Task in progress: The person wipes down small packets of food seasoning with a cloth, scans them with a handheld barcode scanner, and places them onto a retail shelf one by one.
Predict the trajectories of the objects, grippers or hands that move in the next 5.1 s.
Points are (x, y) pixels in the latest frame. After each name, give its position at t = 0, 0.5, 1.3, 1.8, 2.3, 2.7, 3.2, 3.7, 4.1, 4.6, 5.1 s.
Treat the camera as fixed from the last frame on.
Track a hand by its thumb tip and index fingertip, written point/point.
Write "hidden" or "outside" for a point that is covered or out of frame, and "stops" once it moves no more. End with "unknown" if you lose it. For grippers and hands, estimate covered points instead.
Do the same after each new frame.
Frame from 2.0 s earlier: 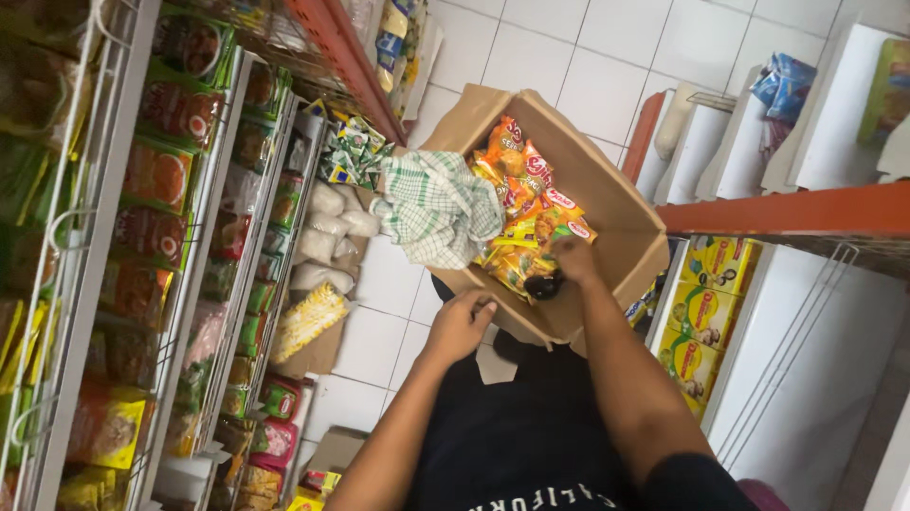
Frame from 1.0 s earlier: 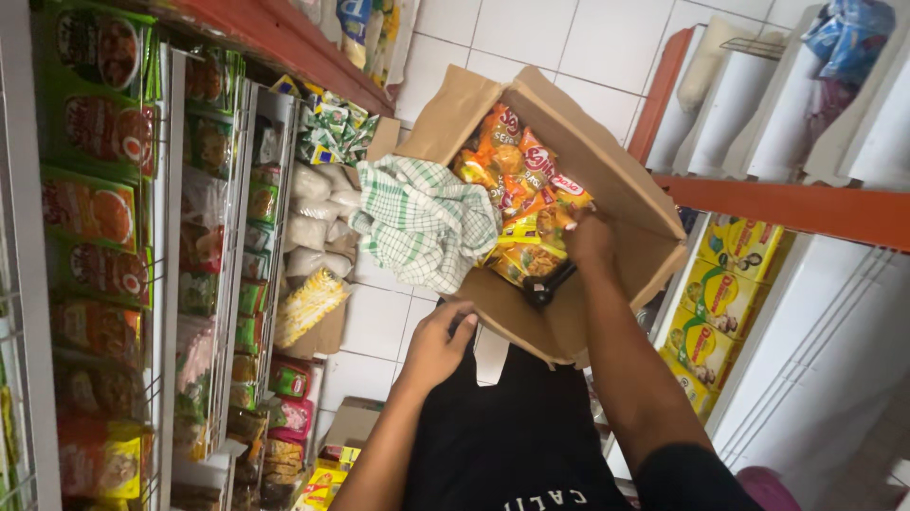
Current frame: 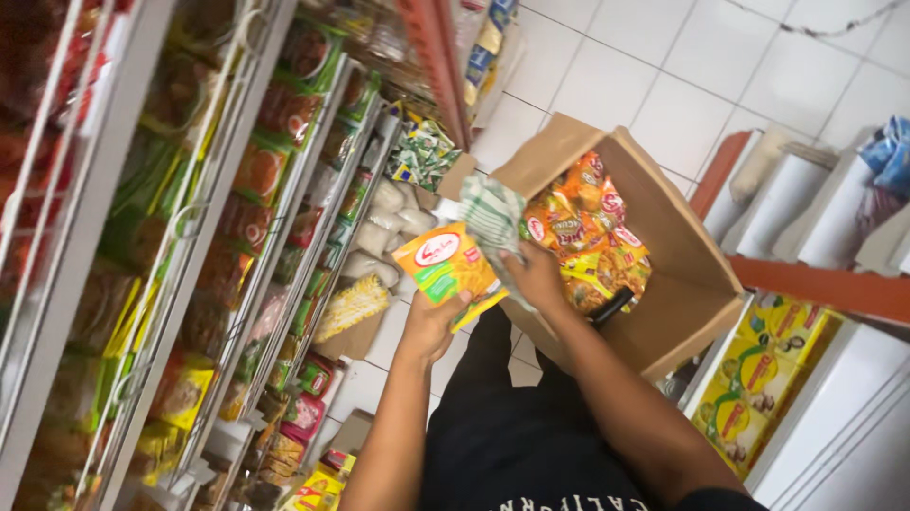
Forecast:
green and white checked cloth: (493, 224) (533, 282) (444, 494) outside outside outside outside outside outside outside outside
orange and green Sasa seasoning packet: (451, 273) (501, 302) (503, 467) outside outside outside outside outside outside outside outside
left hand: (465, 293)/(466, 266) (525, 306)/(526, 275) (507, 449)/(519, 418) outside outside outside outside outside outside outside outside
right hand: (503, 254)/(517, 255) (548, 302)/(569, 262) (469, 479)/(471, 451) outside/(390, 496) outside outside outside outside outside outside outside

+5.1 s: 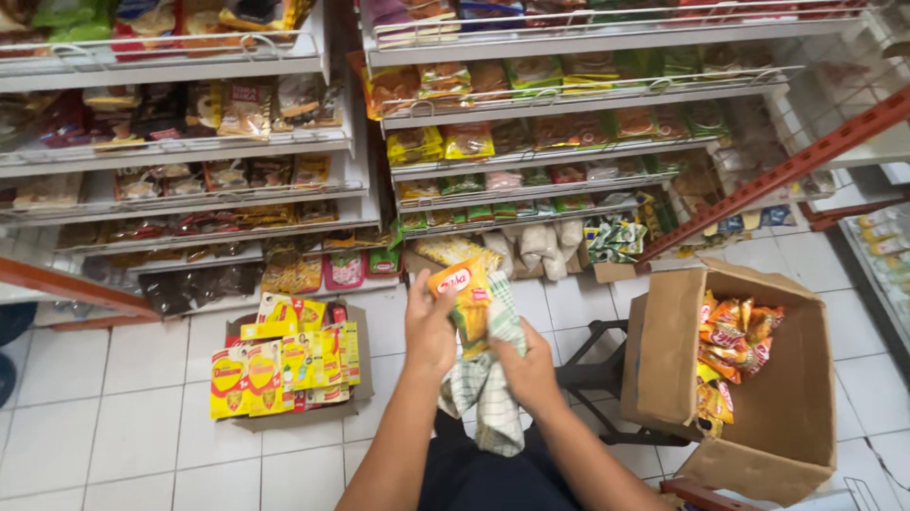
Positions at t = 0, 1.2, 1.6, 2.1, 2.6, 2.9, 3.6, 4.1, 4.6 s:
green and white checked cloth: (491, 376) (548, 324) (634, 319) (782, 239) (774, 222) (907, 182) stops
orange and green Sasa seasoning packet: (466, 301) (513, 304) (525, 314) (601, 291) (667, 226) (693, 208) (703, 214) (701, 225) (716, 131)
left hand: (448, 291)/(438, 272) (460, 284)/(497, 268) (521, 310)/(522, 289) (581, 271)/(590, 268) (638, 206)/(646, 206) (664, 191)/(675, 190) (703, 239)/(686, 199) (698, 236)/(678, 200) (714, 144)/(681, 98)
right hand: (490, 341)/(487, 321) (554, 283)/(543, 289) (615, 330)/(616, 329) (769, 300)/(773, 298) (714, 271)/(737, 272) (731, 243)/(720, 231) (709, 204)/(694, 206) (710, 197)/(693, 209) (737, 144)/(719, 130)

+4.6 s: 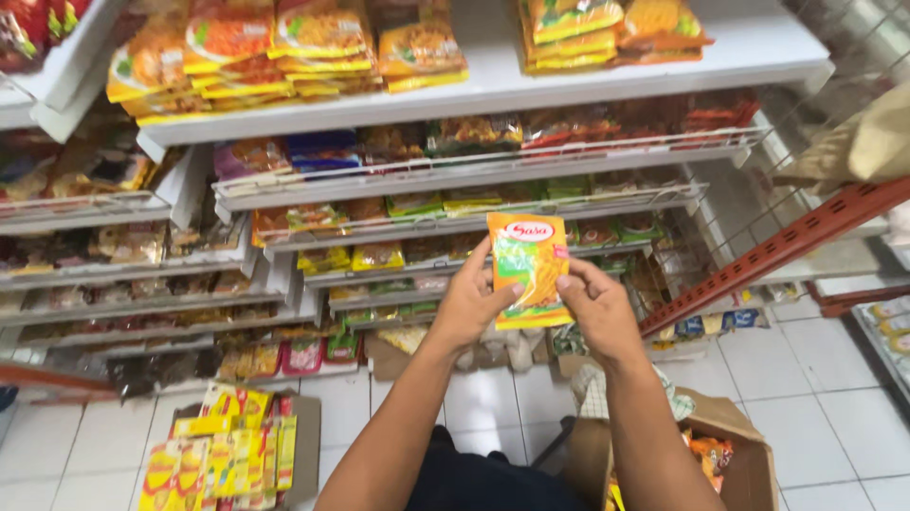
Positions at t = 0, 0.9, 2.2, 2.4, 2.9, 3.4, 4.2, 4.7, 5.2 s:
orange and green Sasa seasoning packet: (529, 270) (547, 18) outside outside outside outside hidden hidden hidden
yellow-orange Sasa seasoning packet: hidden hidden hidden hidden hidden hidden (650, 501) (650, 501) (673, 503)
left hand: (521, 286)/(503, 231) (517, 2)/(518, 6) outside outside outside (501, 152)/(494, 119) (558, 486)/(560, 473) (531, 461)/(525, 455) outside
right hand: (561, 279)/(553, 259) outside (546, 35)/outside (548, 36)/outside (540, 45)/outside (618, 212)/(615, 213) (585, 453)/(585, 452) (663, 504)/outside (668, 485)/(664, 493)

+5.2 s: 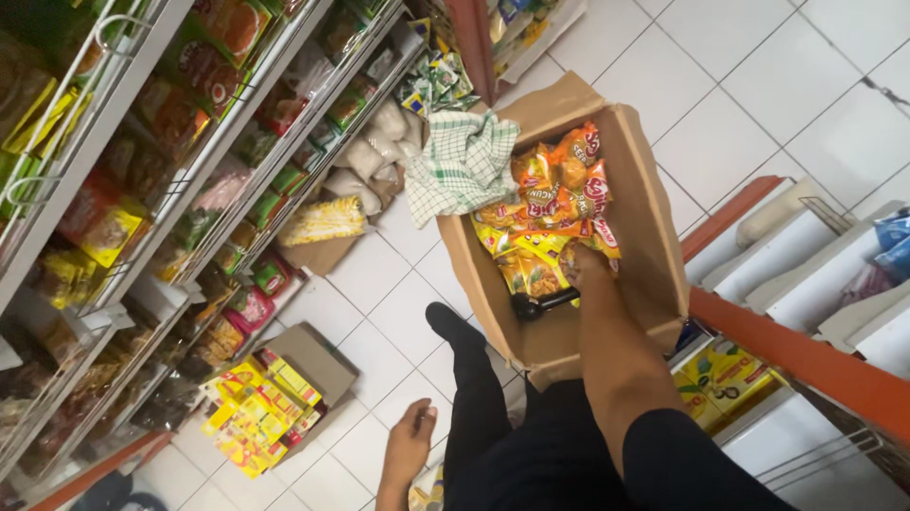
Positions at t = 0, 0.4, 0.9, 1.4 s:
yellow-orange Sasa seasoning packet: (586, 244) (586, 244) (526, 312) (432, 324)
left hand: (431, 408)/(427, 400) (437, 357)/(435, 347) (487, 298)/(502, 295) (381, 341)/(399, 317)
right hand: (567, 240)/(568, 247) (578, 235)/(580, 236) (546, 341)/(545, 336) (447, 293)/(442, 281)

